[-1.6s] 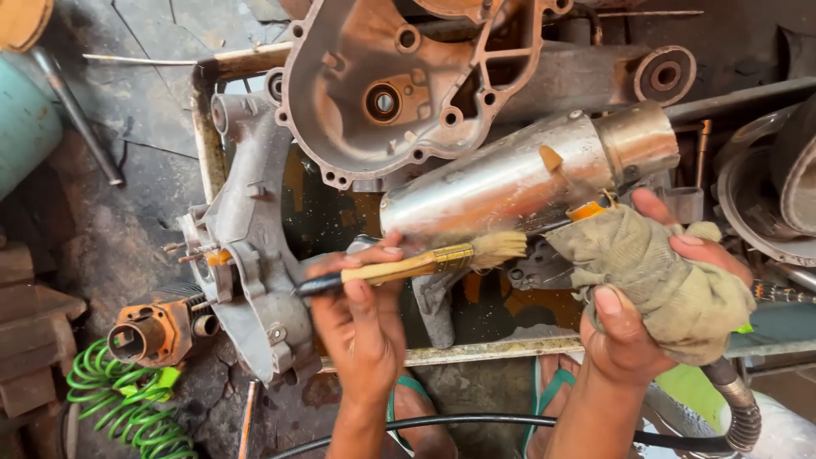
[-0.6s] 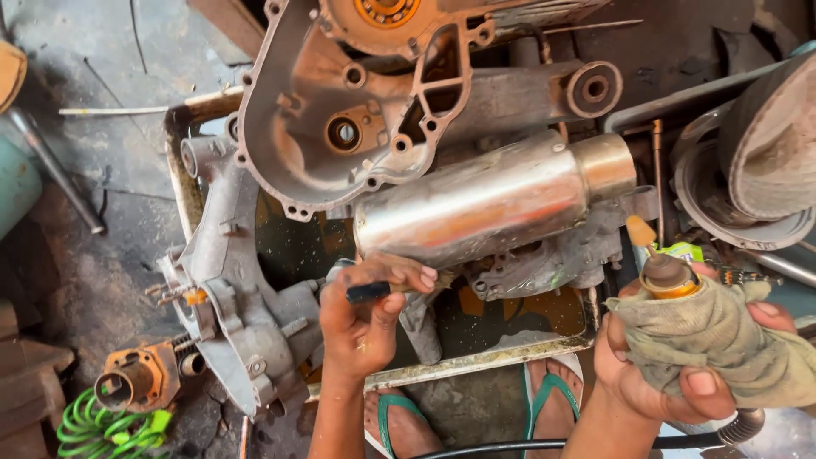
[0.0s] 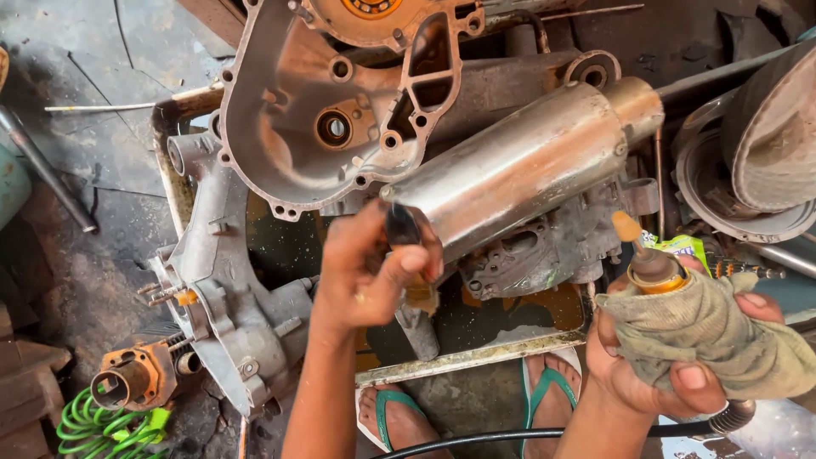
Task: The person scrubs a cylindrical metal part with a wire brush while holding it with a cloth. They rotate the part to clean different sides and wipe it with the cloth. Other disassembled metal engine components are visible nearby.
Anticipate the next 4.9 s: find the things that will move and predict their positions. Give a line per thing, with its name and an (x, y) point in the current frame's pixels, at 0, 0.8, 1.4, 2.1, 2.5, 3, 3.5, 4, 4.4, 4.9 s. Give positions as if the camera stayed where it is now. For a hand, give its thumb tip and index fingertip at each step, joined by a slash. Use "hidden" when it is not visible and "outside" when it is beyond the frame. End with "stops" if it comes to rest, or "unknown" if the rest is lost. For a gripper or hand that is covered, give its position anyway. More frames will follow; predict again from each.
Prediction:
shiny cylindrical metal muffler: (520, 170) (512, 164) (508, 193) (506, 195) (506, 195) (506, 195) (506, 195) (494, 208) stops
wooden brush with black handle tip: (412, 255) (413, 246) (390, 257) (318, 300) (400, 265) (341, 282) (274, 284) (358, 307) (379, 311) (380, 311)
cloth-wrapped rotary tool: (695, 331) (663, 307) (675, 316) (674, 321) (670, 327) (660, 328) (654, 333) (610, 326) (579, 335) (612, 321)
left hand: (423, 253)/(434, 247) (420, 230)/(434, 217) (394, 267)/(410, 260) (311, 301)/(319, 275) (396, 284)/(389, 249) (333, 295)/(318, 270) (224, 296)/(216, 267) (379, 283)/(379, 260) (396, 287)/(400, 271) (394, 288)/(400, 273)
right hand: (695, 362)/(750, 313) (669, 329)/(720, 279) (667, 345)/(717, 294) (688, 351)/(733, 300) (687, 352)/(729, 306) (653, 344)/(701, 302) (648, 347)/(689, 301) (589, 346)/(654, 307) (552, 351)/(617, 321) (588, 334)/(653, 306)

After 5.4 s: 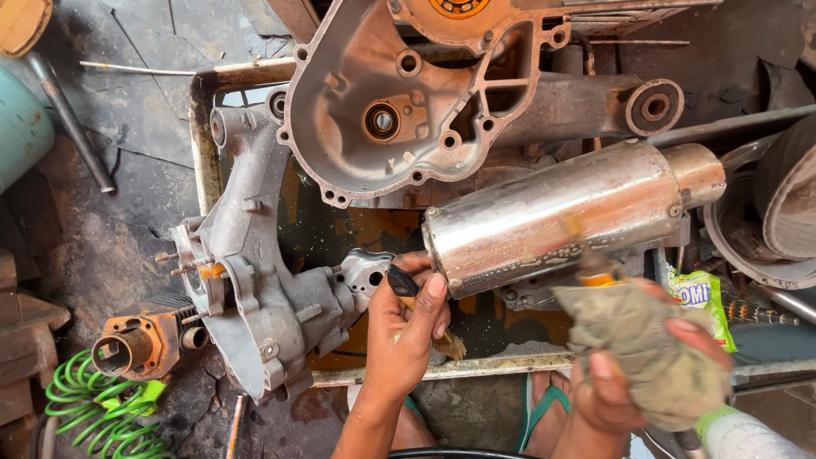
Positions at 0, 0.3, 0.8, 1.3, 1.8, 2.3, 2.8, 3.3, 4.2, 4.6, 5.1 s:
shiny cylindrical metal muffler: (567, 215) (564, 214) (563, 217) (563, 219) (557, 214) (558, 216) (560, 218) (583, 215) (584, 208) (572, 205) (563, 207)
cloth-wrapped rotary tool: (640, 347) (633, 345) (609, 356) (570, 365) (539, 368) (539, 373) (559, 373) (580, 355) (561, 360) (572, 360) (561, 362)
left hand: (435, 286)/(439, 263) (436, 287)/(438, 264) (438, 283)/(440, 268) (442, 283)/(454, 270) (442, 283)/(453, 270) (443, 284)/(454, 270) (443, 284)/(456, 273) (448, 291)/(450, 309) (447, 292)/(441, 296) (445, 293)/(441, 286) (443, 291)/(441, 288)
right hand: (605, 351)/(683, 339) (598, 352)/(675, 340) (581, 363)/(653, 348) (537, 370)/(606, 353) (509, 382)/(563, 348) (504, 386)/(564, 359) (527, 383)/(590, 356) (573, 380)/(617, 336) (544, 390)/(589, 347) (559, 384)/(609, 345) (553, 388)/(595, 343)

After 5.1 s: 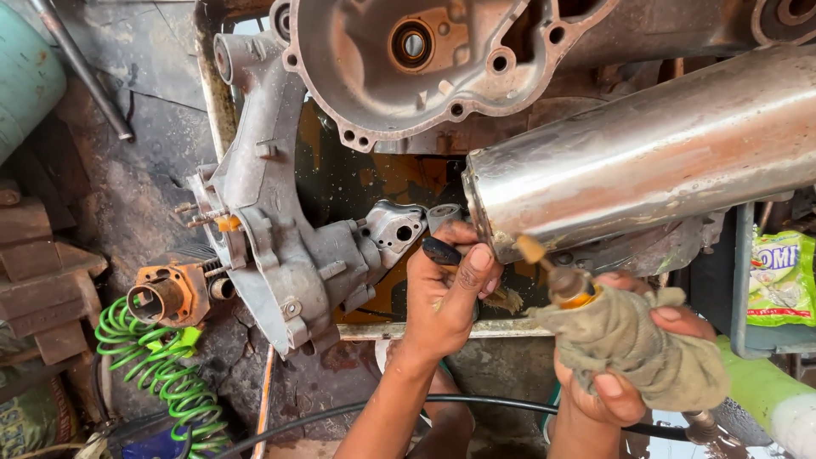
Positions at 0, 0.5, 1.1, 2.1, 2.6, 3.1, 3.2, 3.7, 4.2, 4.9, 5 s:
shiny cylindrical metal muffler: (663, 150) (667, 150) (687, 149) (691, 155) (693, 150) (692, 144) (688, 148) (738, 124) (716, 133) (704, 138) (707, 137)
wooden brush with black handle tip: (462, 268) (461, 268) (463, 269) (484, 271) (485, 269) (486, 265) (484, 268) (460, 211) stops
cloth-wrapped rotary tool: (622, 342) (615, 341) (643, 337) (717, 315) (767, 328) (760, 327) (776, 331) (795, 331) (803, 333) (756, 331) (756, 331)
left hand: (482, 255)/(480, 251) (482, 253)/(480, 249) (481, 254)/(475, 256) (496, 265)/(499, 229) (509, 262)/(513, 217) (512, 257)/(519, 210) (511, 258)/(517, 210) (532, 187)/(475, 235) (564, 195)/(466, 232) (546, 207)/(496, 219) (535, 209)/(489, 222)
right hand: (610, 370)/(668, 323) (598, 373)/(652, 317) (641, 370)/(696, 317) (704, 346)/(769, 294) (719, 341)/outside (703, 337)/(745, 273) (708, 346)/outside (739, 351)/outside (758, 349)/outside (711, 338)/outside (712, 342)/outside

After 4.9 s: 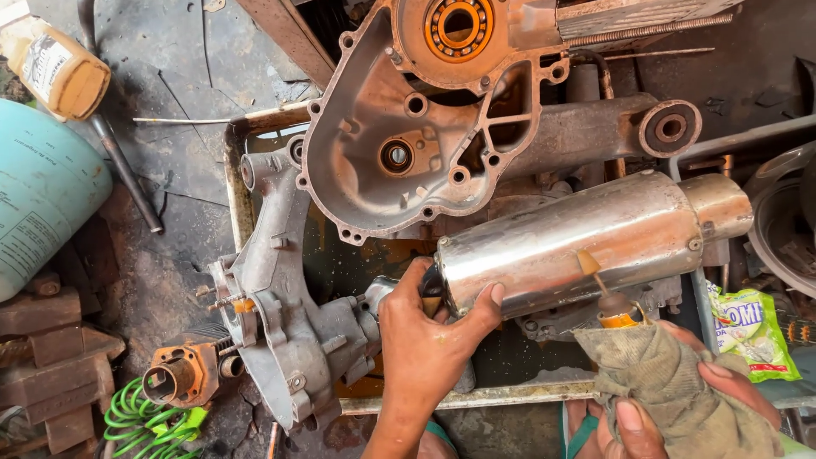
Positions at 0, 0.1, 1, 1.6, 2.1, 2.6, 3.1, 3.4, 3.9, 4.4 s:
shiny cylindrical metal muffler: (589, 242) (590, 242) (586, 243) (587, 245) (588, 248) (581, 247) (581, 247) (581, 247) (569, 254) (573, 252)
wooden brush with black handle tip: (431, 296) (433, 295) (427, 304) (426, 297) (425, 298) (452, 411) (458, 339) (376, 379) (406, 340) (422, 341)
cloth-wrapped rotary tool: (663, 386) (662, 386) (619, 386) (658, 382) (624, 388) (705, 390) (698, 386) (692, 387) (607, 396) (658, 391)
left hand: (498, 290)/(461, 300) (490, 292)/(456, 303) (456, 301)/(460, 296) (450, 295)/(435, 312) (448, 299)/(457, 301) (456, 458)/(516, 427) (444, 377)/(523, 339) (312, 449)/(414, 390) (443, 322)/(434, 291) (444, 320)/(436, 296)
right hand: (632, 394)/(709, 375) (633, 398)/(709, 374) (571, 411)/(651, 371) (618, 391)/(699, 369) (587, 390)/(663, 366) (670, 389)/(766, 393) (659, 384)/(761, 385) (642, 383)/(741, 382) (557, 413)/(631, 368) (611, 380)/(713, 374)

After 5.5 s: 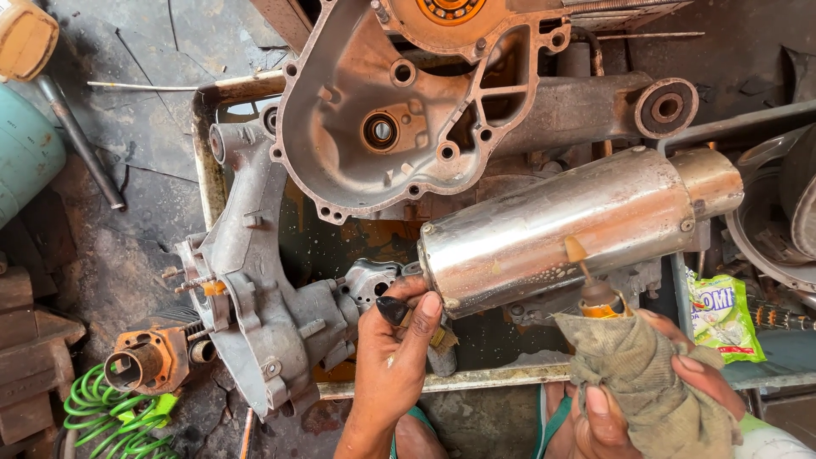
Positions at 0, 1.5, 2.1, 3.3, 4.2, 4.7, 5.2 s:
shiny cylindrical metal muffler: (576, 229) (573, 229) (573, 229) (569, 229) (562, 229) stops
cloth-wrapped rotary tool: (637, 376) (580, 382) (548, 390) (540, 385) (526, 384) (525, 385) (553, 381)
left hand: (430, 309)/(426, 278) (432, 304)/(437, 279) (436, 300)/(443, 285) (436, 299)/(450, 289) stops
right hand: (604, 378)/(689, 371) (534, 390)/(595, 337) (513, 416)/(579, 365) (509, 393)/(570, 371) (495, 393)/(556, 370) (496, 395)/(558, 372) (529, 389)/(594, 363)

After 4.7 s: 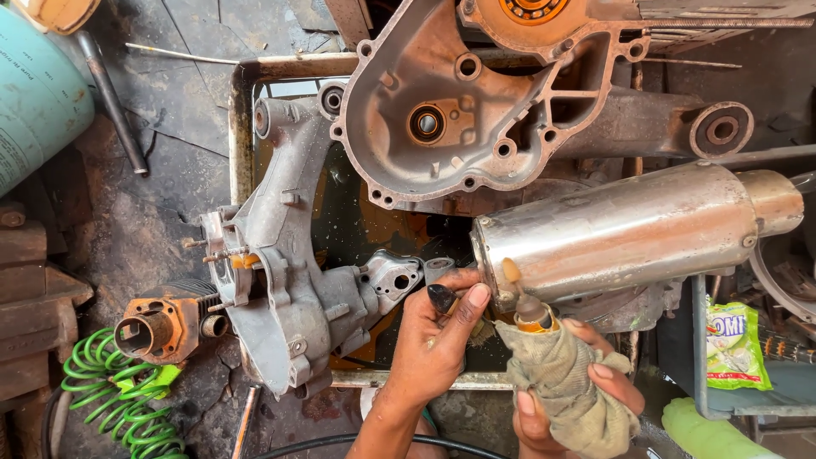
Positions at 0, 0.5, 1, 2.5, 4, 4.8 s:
shiny cylindrical metal muffler: (631, 232) (631, 233) (631, 235) (617, 240) (579, 232) (594, 234)
cloth-wrapped rotary tool: (564, 380) (588, 380) (624, 372) (660, 375) (699, 366) (716, 366)
left hand: (481, 290)/(497, 285) (481, 292)/(490, 287) (482, 293)/(491, 281) (472, 291)/(477, 287) (498, 305)/(466, 258) (503, 287)/(480, 248)
right hand: (532, 388)/(598, 370) (562, 386)/(632, 365) (591, 381)/(665, 364) (619, 390)/(694, 361) (684, 391)/(732, 352) (690, 390)/(746, 355)

